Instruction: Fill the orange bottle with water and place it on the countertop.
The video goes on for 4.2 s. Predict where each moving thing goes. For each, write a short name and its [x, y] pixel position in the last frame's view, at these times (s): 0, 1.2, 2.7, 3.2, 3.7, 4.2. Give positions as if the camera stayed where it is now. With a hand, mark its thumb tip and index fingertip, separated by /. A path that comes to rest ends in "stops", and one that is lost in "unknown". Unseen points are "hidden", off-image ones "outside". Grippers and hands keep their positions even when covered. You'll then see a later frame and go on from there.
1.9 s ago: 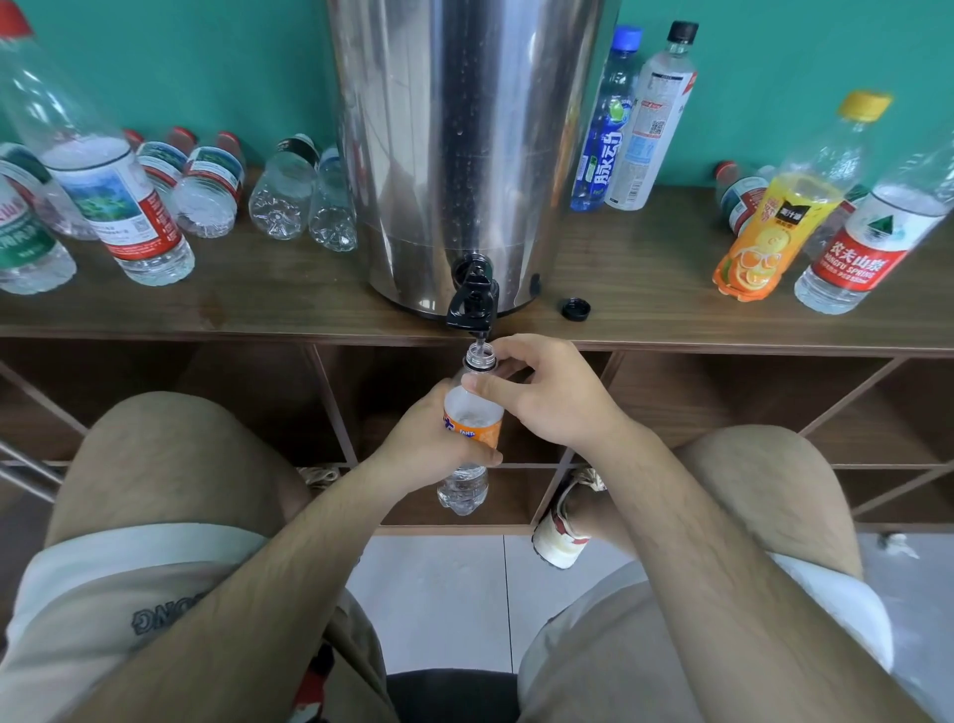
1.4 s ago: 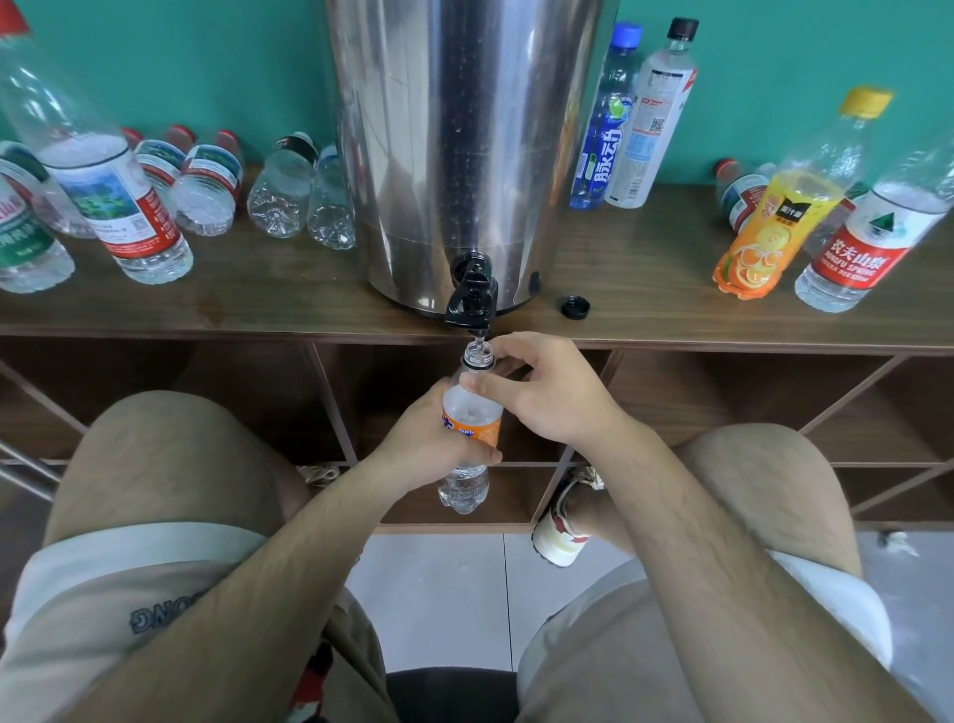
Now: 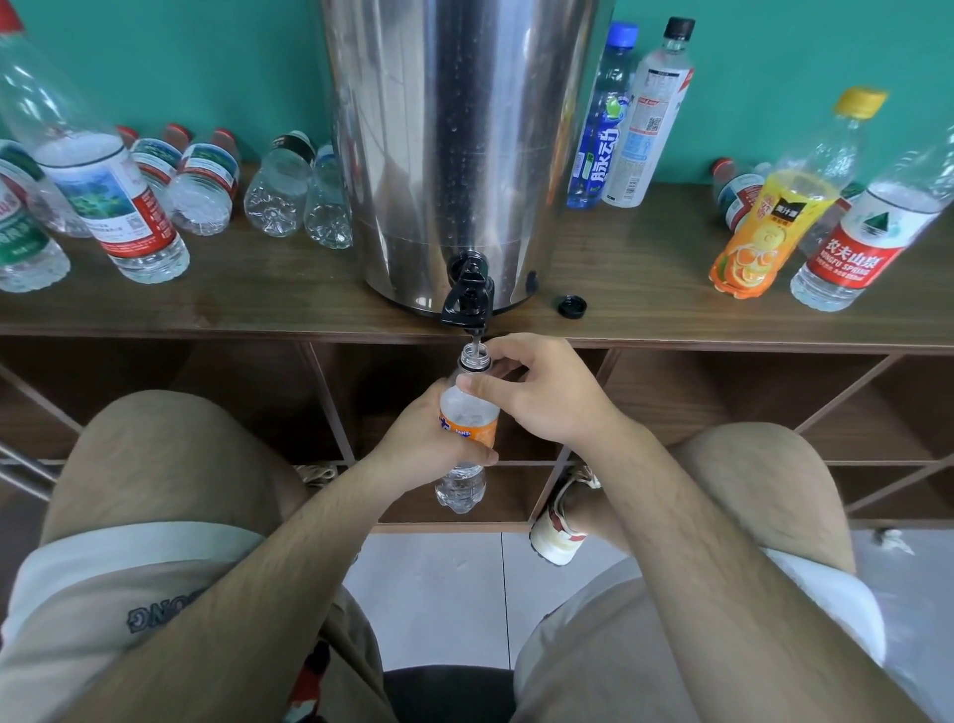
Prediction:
black dispenser tap lever: [468, 303] [468, 303] [468, 303] [468, 303] [488, 305] [486, 306]
right hand: [462, 376]/[467, 364] [463, 377]/[468, 368] [461, 374]/[464, 361] [511, 316]/[491, 277] [501, 316]/[479, 293] [506, 315]/[479, 293]

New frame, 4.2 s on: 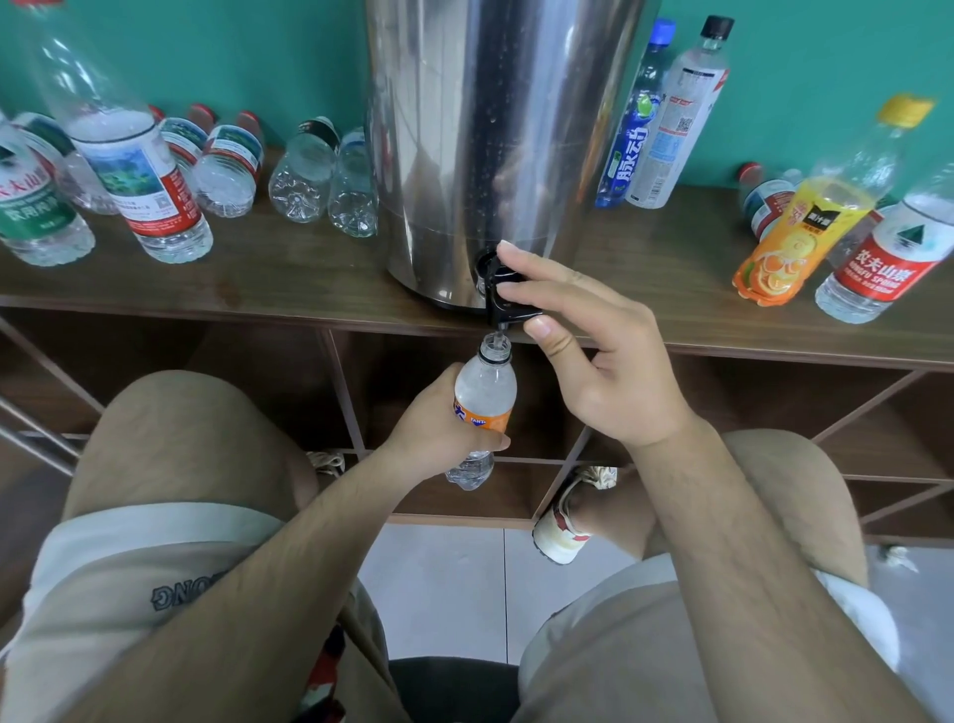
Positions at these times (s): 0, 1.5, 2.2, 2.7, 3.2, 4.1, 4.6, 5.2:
clear bottle with orange label: [483, 413] [482, 408] [481, 442] [501, 475] [497, 528] [503, 489] [501, 481] [498, 464]
black bottle cap: hidden [568, 308] [532, 381] [562, 404] [547, 414] [557, 383] hidden hidden
black dispenser tap lever: [513, 301] [506, 237] stops
left hand: [511, 440]/[483, 375] [506, 439]/[484, 379] [497, 475]/[494, 413] [511, 512]/[539, 434] [483, 550]/[537, 506] [512, 516]/[553, 458] [521, 520]/[550, 435] [525, 503]/[544, 416]
right hand: [534, 312]/[508, 288] [559, 322]/[566, 278] [549, 394]/[519, 364] [578, 403]/[541, 384] [578, 403]/[535, 395] [584, 378]/[543, 352] [532, 385]/[592, 365] [533, 317]/[598, 387]

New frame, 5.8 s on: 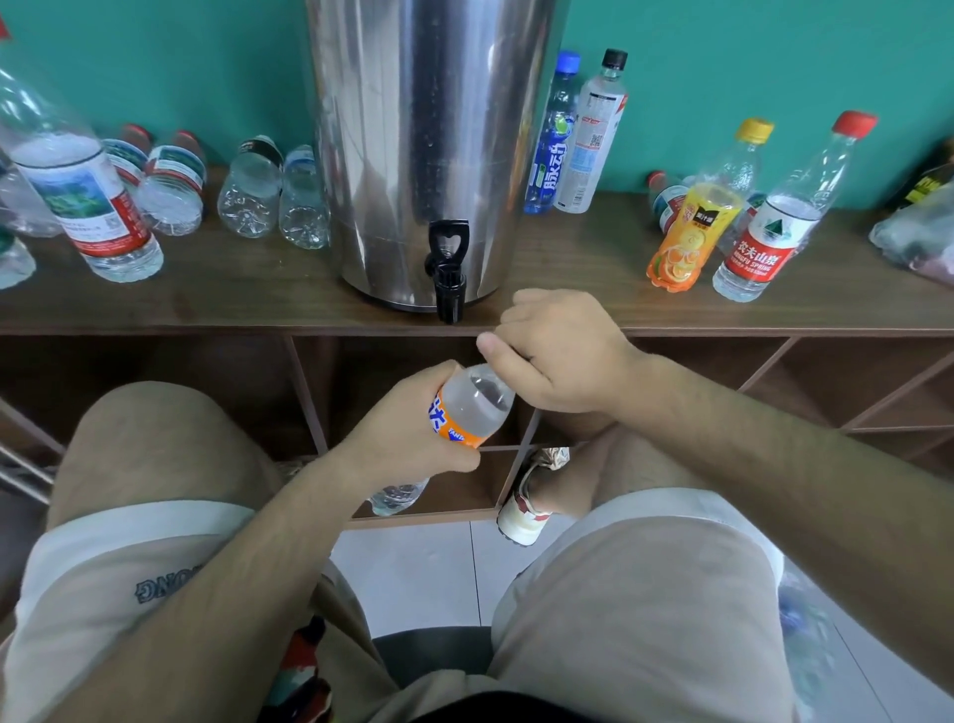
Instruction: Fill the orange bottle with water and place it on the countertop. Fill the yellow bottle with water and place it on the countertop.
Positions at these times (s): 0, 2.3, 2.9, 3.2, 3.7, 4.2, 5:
clear bottle with orange label: [453, 425] [556, 135] stops
yellow-labelled juice bottle: [702, 218] [702, 218] [715, 208] [684, 221] [527, 340] [447, 409] [417, 414]
yellow bottle cap: [756, 131] [756, 131] [755, 131] [726, 142] [561, 241] [518, 296] [469, 359]
left hand: [479, 454]/[475, 398] [570, 182]/[544, 152] [765, 198]/[707, 145] [728, 217]/[697, 188] [589, 335]/[541, 305] [472, 425]/[445, 398] [456, 434]/[445, 392]
right hand: [482, 330]/[529, 362] [550, 212]/[556, 180] [694, 245]/[759, 210] [672, 256]/[713, 214] [564, 380]/[573, 356] [466, 331]/[503, 384] [465, 370]/[470, 363]

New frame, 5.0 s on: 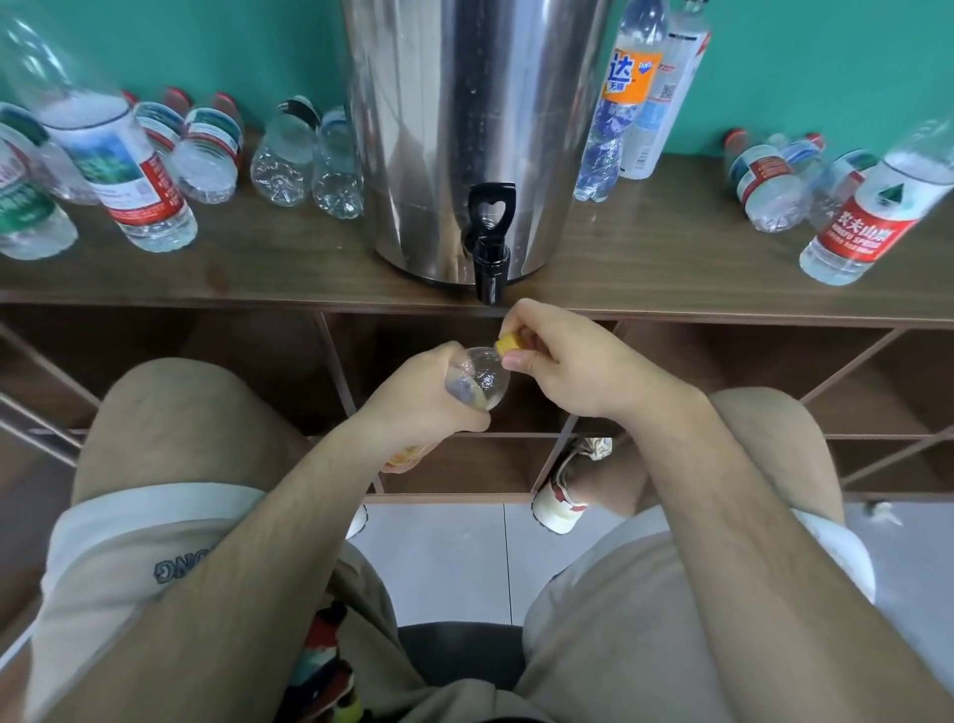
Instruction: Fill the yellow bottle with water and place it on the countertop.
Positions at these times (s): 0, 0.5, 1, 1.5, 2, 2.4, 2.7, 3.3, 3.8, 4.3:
yellow-labelled juice bottle: [452, 400] [447, 385] [456, 396] [458, 397] [474, 379] [482, 377] [484, 375] [479, 374] stops
yellow bottle cap: [510, 344] [507, 357] [506, 340] [527, 312] [568, 278] stops
black dispenser tap lever: [492, 207] [492, 207] [492, 207] [492, 207] [492, 207] [491, 207] [490, 231] [499, 272] stops
left hand: [492, 425]/[482, 378] [482, 414]/[463, 370] [495, 416]/[479, 372] [499, 414]/[479, 369] [514, 380]/[485, 333] [521, 380]/[491, 338] [525, 377]/[494, 336] [522, 371]/[505, 359] [530, 367]/[515, 350] [520, 367]/[499, 334]
right hand: [504, 356]/[511, 348] [496, 323]/[523, 357] [522, 355]/[489, 326] [526, 327]/[512, 303] [560, 287]/[582, 282] [474, 218]/[466, 159] [507, 229]/[475, 215] [503, 300]/[502, 235] [508, 284]/[498, 252] [522, 277]/[503, 251]

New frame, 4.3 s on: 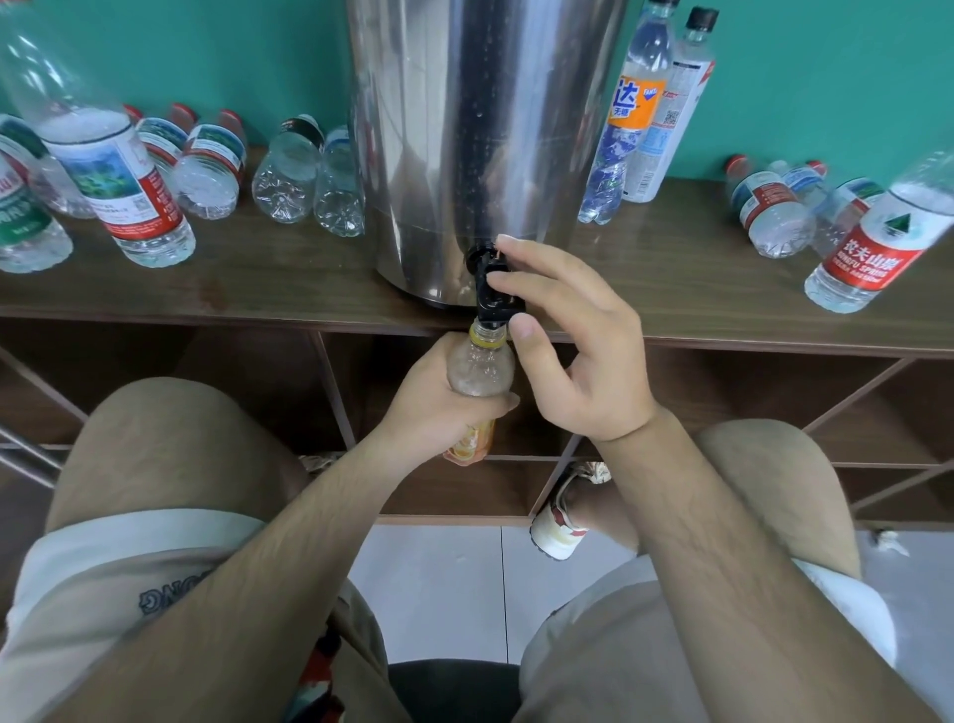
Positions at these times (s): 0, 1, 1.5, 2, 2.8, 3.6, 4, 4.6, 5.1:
yellow-labelled juice bottle: [477, 392] [479, 395] [480, 396] [480, 400] [479, 405] [480, 404] [482, 419] [490, 442] [491, 451]
yellow bottle cap: [570, 304] [570, 304] [570, 304] [570, 304] [570, 304] [570, 304] [530, 354] [531, 386] [535, 395]
black dispenser tap lever: [499, 298] [499, 298] [500, 298] [500, 299] [503, 291] [494, 234] stops
left hand: [521, 392]/[500, 357] [521, 397]/[494, 363] [525, 400]/[494, 352] [523, 406]/[493, 359] [523, 413]/[491, 363] [523, 415]/[492, 362] [522, 435]/[496, 383] [526, 468]/[515, 411] [535, 473]/[524, 420]
right hand: [526, 302]/[507, 275] [508, 321]/[512, 266] [513, 312]/[501, 275] [514, 309]/[500, 273] [518, 293]/[502, 270] [564, 307]/[584, 274] [525, 376]/[522, 332] [512, 373]/[557, 398] [527, 402]/[547, 377]

